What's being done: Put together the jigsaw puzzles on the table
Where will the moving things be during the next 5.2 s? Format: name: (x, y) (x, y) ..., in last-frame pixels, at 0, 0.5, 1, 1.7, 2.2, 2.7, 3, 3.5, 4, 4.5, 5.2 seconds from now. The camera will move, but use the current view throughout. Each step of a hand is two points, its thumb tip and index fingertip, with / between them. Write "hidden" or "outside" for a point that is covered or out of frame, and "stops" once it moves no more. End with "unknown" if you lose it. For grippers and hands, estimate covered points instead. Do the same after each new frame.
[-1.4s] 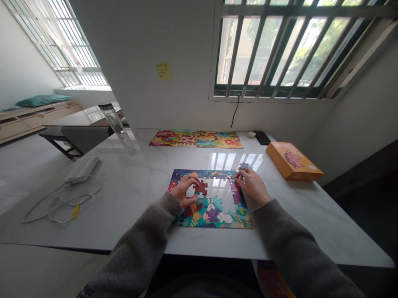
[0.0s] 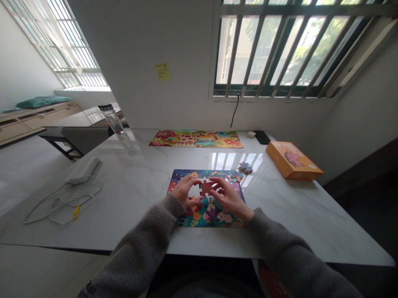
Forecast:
red-brown puzzle piece: (206, 188) (207, 189) (205, 190) (183, 195) (182, 195) (184, 196) (184, 194) hidden hidden hidden hidden
blue and orange puzzle piece: hidden hidden (236, 179) (236, 179) (236, 179) (236, 179) (236, 179) (238, 178) (240, 176) (211, 182) (202, 192)
left hand: (200, 195)/(202, 183) (192, 187)/(196, 180) (174, 187)/(177, 192) (174, 187)/(178, 193) (178, 190)/(180, 189) (182, 193)/(181, 191) (182, 194)/(182, 191) (187, 194)/(188, 194) (187, 193)/(189, 194) (193, 193)/(195, 187) (198, 202)/(201, 196)
right hand: (210, 191)/(208, 181) (211, 196)/(207, 188) (209, 197)/(207, 193) (186, 196)/(183, 193) (186, 196)/(183, 194) (190, 197)/(186, 197) (191, 199)/(185, 196) (228, 174)/(225, 174) (238, 178)/(237, 176) (216, 188)/(213, 181) (205, 190)/(203, 182)

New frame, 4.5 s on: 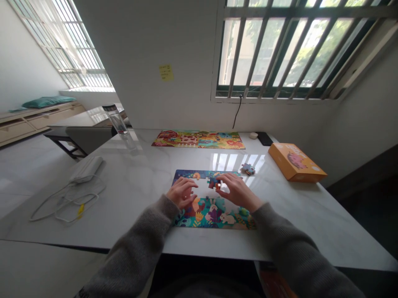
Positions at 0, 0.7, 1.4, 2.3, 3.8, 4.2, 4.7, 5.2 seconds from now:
blue and orange puzzle piece: (214, 182) (205, 192) (204, 188) (204, 191) (195, 191) (197, 191) stops
left hand: (195, 194)/(197, 188) (201, 202)/(203, 196) (200, 199)/(201, 189) (197, 197)/(198, 192) (187, 194)/(193, 195) (191, 196)/(197, 197) (191, 196)/(195, 197) (187, 195)/(194, 195)
right hand: (218, 189)/(215, 181) (207, 191)/(205, 182) (204, 192)/(203, 186) (207, 199)/(202, 188) (201, 197)/(197, 194) (204, 198)/(198, 198) (209, 196)/(201, 194) (250, 171)/(247, 169)

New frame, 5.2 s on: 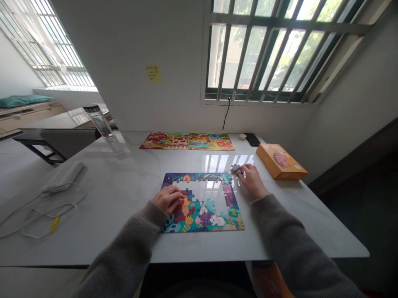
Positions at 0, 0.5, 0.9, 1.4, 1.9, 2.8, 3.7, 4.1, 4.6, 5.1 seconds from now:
light teal puzzle piece: (226, 177) (227, 177) (215, 179) (203, 185) (200, 191) (207, 188) (207, 196) (206, 194) (203, 194) (215, 199)
left hand: (177, 199)/(184, 199) (177, 199)/(184, 199) (181, 196)/(187, 195) (201, 197)/(201, 191) (197, 196)/(198, 190) (184, 193)/(189, 197) (185, 194)/(190, 197) (189, 194)/(195, 192) (198, 202)/(200, 189) (196, 200)/(201, 198)
right hand: (239, 172)/(237, 170) (228, 180)/(227, 175) (219, 178)/(217, 168) (206, 187)/(202, 176) (202, 198)/(198, 190) (210, 195)/(208, 189) (210, 202)/(208, 194) (209, 201)/(206, 193) (208, 201)/(205, 189) (222, 207)/(219, 196)

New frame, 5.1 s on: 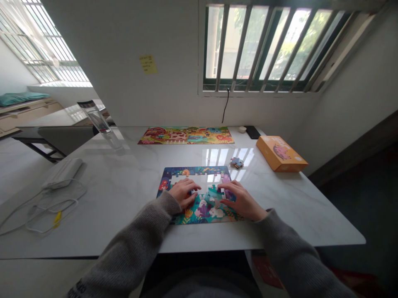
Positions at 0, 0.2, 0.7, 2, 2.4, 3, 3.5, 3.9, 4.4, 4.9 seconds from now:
light teal puzzle piece: (214, 192) (215, 194) (218, 196) (221, 199) (220, 199) (220, 199) (220, 199) (220, 199) (220, 199) hidden
dark blue puzzle piece: hidden hidden hidden hidden (237, 162) (237, 162) (237, 162) (236, 161) (223, 168) (211, 184)
left hand: (195, 193)/(200, 191) (205, 200)/(208, 188) (212, 204)/(214, 196) (218, 206)/(220, 202) (209, 197)/(215, 196) (211, 203)/(215, 203) (211, 196)/(215, 195) (211, 197)/(215, 195) (207, 189)/(210, 179) (208, 192)/(206, 180)
right hand: (221, 199)/(218, 188) (221, 201)/(218, 188) (223, 203)/(221, 191) (237, 204)/(227, 201) (235, 205)/(228, 202) (230, 210)/(222, 204) (240, 167)/(239, 162) (238, 165)/(238, 162) (227, 174)/(227, 163) (218, 190)/(214, 177)

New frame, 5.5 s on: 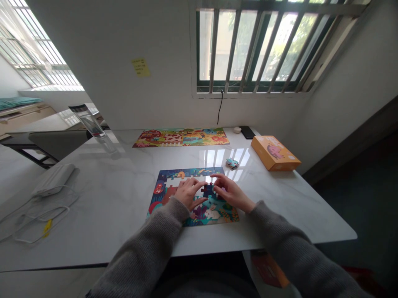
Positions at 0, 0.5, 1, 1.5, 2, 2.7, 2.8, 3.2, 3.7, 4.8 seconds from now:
dark blue puzzle piece: (208, 190) (208, 187) (202, 196) (208, 190) (209, 190) (209, 197) (211, 200) (210, 205) stops
left hand: (205, 197)/(206, 184) (206, 197)/(204, 184) (204, 202)/(202, 190) (203, 199)/(203, 185) (204, 199)/(204, 185) (205, 204)/(205, 190) (207, 209)/(207, 194) (206, 218)/(206, 201) (194, 188)/(195, 186) (193, 186)/(197, 187)
right hand: (214, 187)/(210, 177) (211, 189)/(211, 181) (220, 181)/(216, 179) (217, 187)/(213, 187) (216, 190)/(210, 186) (220, 183)/(215, 180) (222, 181)/(217, 179) (223, 182)/(217, 180) (226, 179)/(221, 177) (233, 167)/(235, 165)

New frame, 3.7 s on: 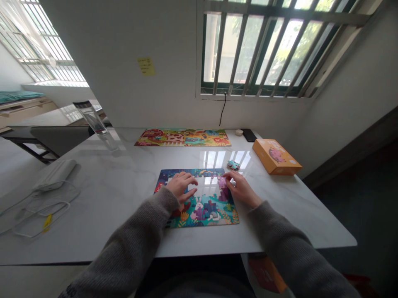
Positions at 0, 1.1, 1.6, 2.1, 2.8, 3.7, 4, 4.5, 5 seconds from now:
teal-green puzzle piece: (233, 164) (234, 164) (234, 165) (202, 186) (200, 184) (200, 182) (200, 181) (201, 186) (201, 189)
left hand: (195, 189)/(196, 186) (194, 187)/(198, 188) (195, 187)/(199, 188) (199, 192)/(203, 179) (196, 186)/(202, 176) (195, 190)/(196, 179) (195, 190)/(196, 178) (198, 194)/(198, 182) (197, 194)/(197, 183)
right hand: (227, 180)/(222, 179) (234, 168)/(236, 167) (235, 170)/(236, 164) (208, 193)/(203, 182) (206, 186)/(204, 172) (207, 185)/(204, 176) (211, 186)/(205, 178) (208, 193)/(202, 187) (221, 181)/(217, 177)

